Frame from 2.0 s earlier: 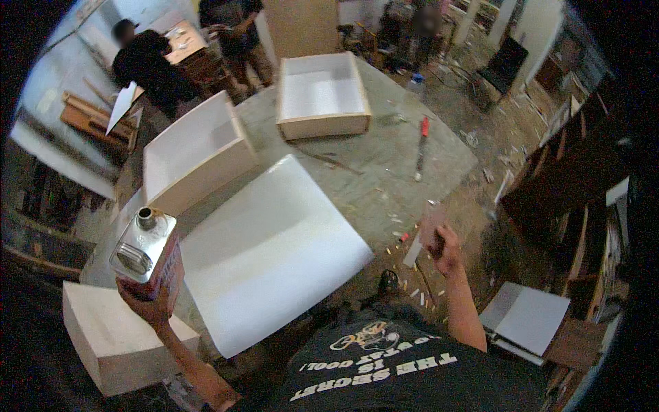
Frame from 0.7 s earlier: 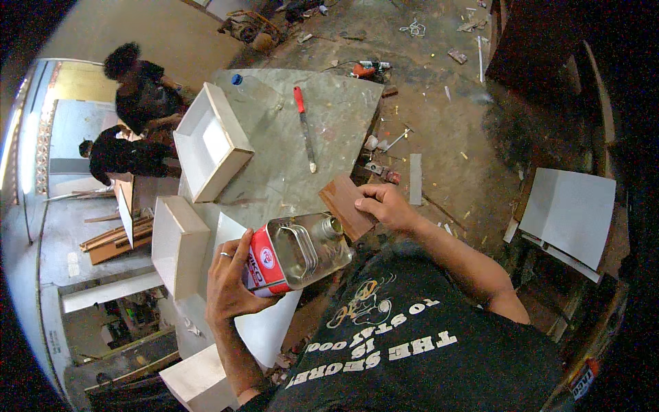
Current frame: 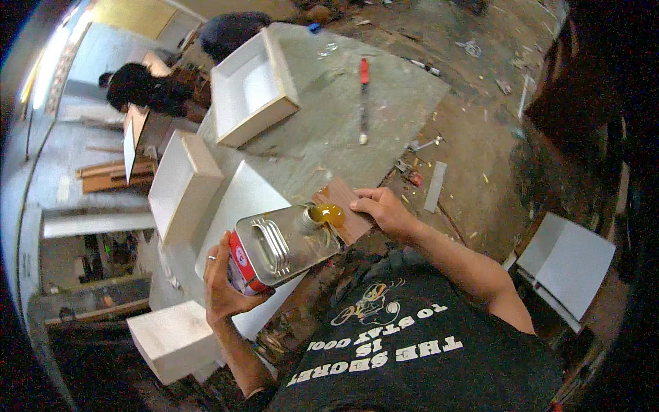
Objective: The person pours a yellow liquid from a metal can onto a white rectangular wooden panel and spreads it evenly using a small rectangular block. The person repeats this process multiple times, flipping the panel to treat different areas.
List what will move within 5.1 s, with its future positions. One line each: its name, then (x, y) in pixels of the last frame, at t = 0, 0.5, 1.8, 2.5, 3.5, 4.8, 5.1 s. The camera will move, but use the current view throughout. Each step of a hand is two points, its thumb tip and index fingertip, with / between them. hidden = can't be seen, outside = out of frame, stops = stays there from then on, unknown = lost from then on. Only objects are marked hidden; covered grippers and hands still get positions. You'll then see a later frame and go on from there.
red and orange metal glue can: (281, 248) (267, 290) (256, 304) (241, 298) (190, 279) stops
small brown rectangular spreader: (343, 209) (333, 191) (289, 228) (301, 259) (353, 222) (306, 186) (311, 174)
white rectangular laminate panel: (247, 211) (247, 211) (247, 211) (247, 211) (247, 211) (247, 211) (262, 288)
left hand: (269, 289)/(225, 233) (265, 315)/(221, 298) (262, 333)/(212, 311) (253, 324)/(205, 311) (185, 284)/(176, 301) (354, 275)/(353, 276) (344, 254)/(354, 252)
right hand: (352, 204)/(349, 209) (340, 191)/(331, 188) (315, 226)/(291, 229) (320, 245)/(304, 257) (360, 224)/(358, 217) (303, 180)/(307, 181) (311, 172)/(310, 171)

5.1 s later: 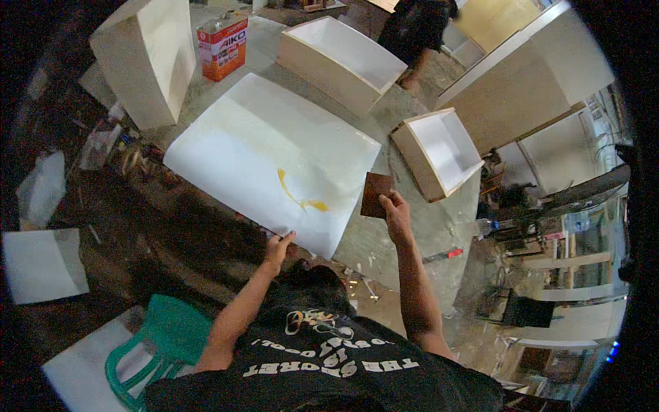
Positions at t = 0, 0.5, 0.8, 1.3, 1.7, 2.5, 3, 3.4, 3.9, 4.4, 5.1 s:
small brown rectangular spreader: (377, 195) (362, 172) (373, 163) (380, 158) (376, 153) (373, 144) (366, 156) (355, 173) (350, 185) (348, 195) (329, 237)
white rectangular laminate panel: (275, 162) (276, 165) (283, 164) (289, 162) (291, 157) (288, 160) (285, 163) (284, 164) (279, 165) stops
left hand: (293, 231)/(293, 238) (304, 226)/(298, 227) (310, 236)/(306, 238) (315, 245)/(312, 248) (315, 246)/(307, 245) (314, 247)/(313, 250) (315, 245)/(312, 251) (311, 237)/(307, 239) (317, 232)/(309, 235) (297, 228)/(293, 233) (294, 223)/(289, 224)
right hand: (381, 196)/(378, 193) (373, 175)/(369, 170) (384, 163)/(378, 159) (386, 163)/(381, 161) (381, 156)/(378, 153) (376, 147)/(379, 147) (368, 159)/(374, 161) (360, 177)/(364, 178) (355, 190)/(359, 190) (357, 200)/(357, 199) (339, 246)/(334, 240)

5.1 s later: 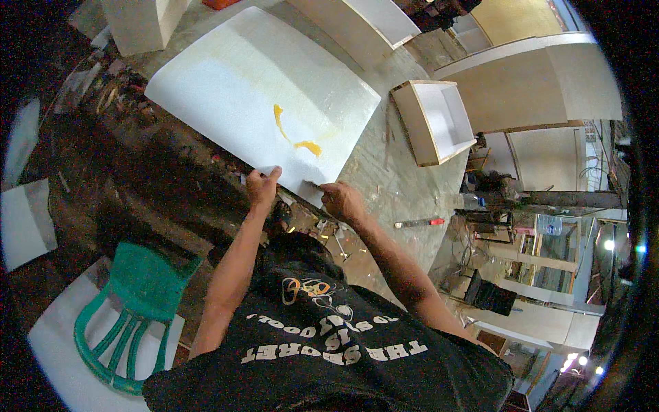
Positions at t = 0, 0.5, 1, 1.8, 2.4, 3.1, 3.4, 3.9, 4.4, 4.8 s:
small brown rectangular spreader: (315, 187) (330, 144) (316, 172) (312, 206) (331, 162) (316, 213) (318, 194) (308, 141) (305, 147) (307, 149)
left hand: (278, 168)/(272, 169) (273, 164)/(266, 170) (270, 166)/(263, 167) (274, 164)/(267, 168) (277, 165)/(270, 168) (274, 166)/(268, 166) (275, 164)/(268, 165) (267, 163)/(261, 167) (263, 164)/(258, 166) (260, 157)/(254, 163)
right hand: (325, 198)/(320, 191) (338, 155)/(335, 153) (331, 177)/(323, 168) (318, 217)/(312, 208) (343, 177)/(340, 169) (320, 223)/(315, 215) (324, 208)/(321, 201) (324, 151)/(318, 141) (322, 151)/(315, 143) (321, 157)/(315, 150)

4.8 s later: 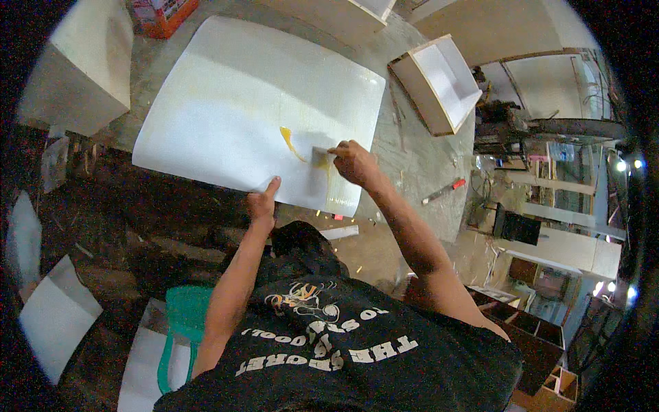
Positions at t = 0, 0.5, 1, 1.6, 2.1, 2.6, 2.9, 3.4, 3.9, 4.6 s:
small brown rectangular spreader: (322, 156) (329, 169) (325, 168) (331, 222) (338, 124) (310, 120) (309, 160) (311, 186) (301, 115) (294, 223)
left hand: (277, 178)/(271, 181) (297, 186)/(291, 191) (297, 182)/(287, 181) (301, 180)/(293, 180) (269, 174)/(268, 175) (268, 178)/(265, 174) (269, 175)/(267, 172) stops
right hand: (339, 160)/(330, 153) (346, 172)/(339, 167) (341, 178)/(335, 171) (335, 234)/(330, 223) (346, 133)/(339, 123) (327, 124)/(320, 119) (324, 171)/(318, 163) (319, 197)/(313, 187) (315, 120)/(307, 116) (300, 225)/(292, 218)

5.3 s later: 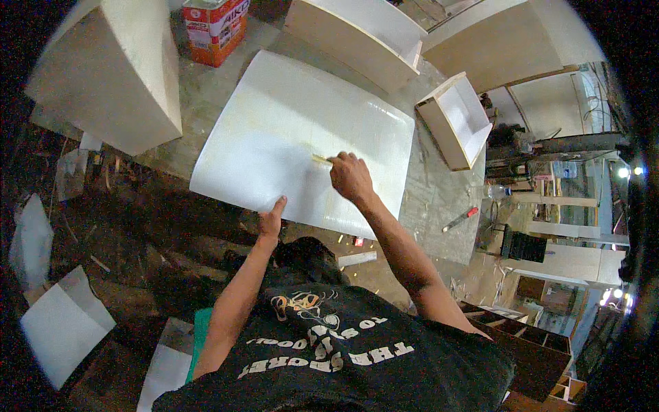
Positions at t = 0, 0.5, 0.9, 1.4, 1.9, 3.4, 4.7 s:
small brown rectangular spreader: (322, 161) (313, 224) (327, 187) (308, 143) (303, 249) (334, 218) (265, 143)
left hand: (285, 197)/(282, 195) (286, 198)/(283, 201) (282, 201)/(284, 205) (271, 196)/(271, 198) (273, 194)/(271, 194) (251, 203)/(253, 208) (257, 199)/(255, 203)
right hand: (335, 169)/(330, 162) (327, 236)/(321, 225) (333, 199)/(333, 199) (322, 147)/(317, 145) (309, 249)/(301, 243) (345, 221)/(344, 221) (269, 158)/(270, 156)

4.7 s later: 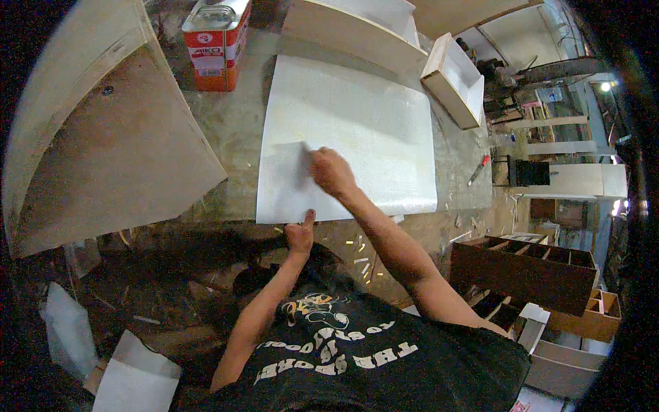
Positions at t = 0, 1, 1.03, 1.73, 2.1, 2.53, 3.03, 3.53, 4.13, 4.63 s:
small brown rectangular spreader: (307, 154) (392, 180) (402, 184) (301, 94) (308, 135) (330, 136) (308, 108) (316, 153) (408, 221) (407, 215)
white rectangular laminate panel: (347, 139) (359, 147) (359, 147) (351, 144) (349, 144) (348, 146) (350, 145) (349, 147) (351, 141) (351, 141)
left hand: (314, 209)/(309, 212) (305, 239)/(305, 236) (303, 240)/(302, 236) (253, 130)/(256, 120) (261, 130)/(261, 120) (262, 128)/(260, 119) (264, 128)/(261, 117) (263, 129)/(261, 117) (229, 43)/(172, 44) (255, 42)/(178, 24)
right hand: (316, 168)/(316, 165) (390, 184)/(386, 183) (406, 186)/(402, 186) (315, 98)/(309, 95) (328, 142)/(319, 139) (338, 144)/(337, 146) (326, 108)/(317, 108) (329, 157)/(323, 158) (413, 221)/(410, 219) (415, 215)/(410, 210)

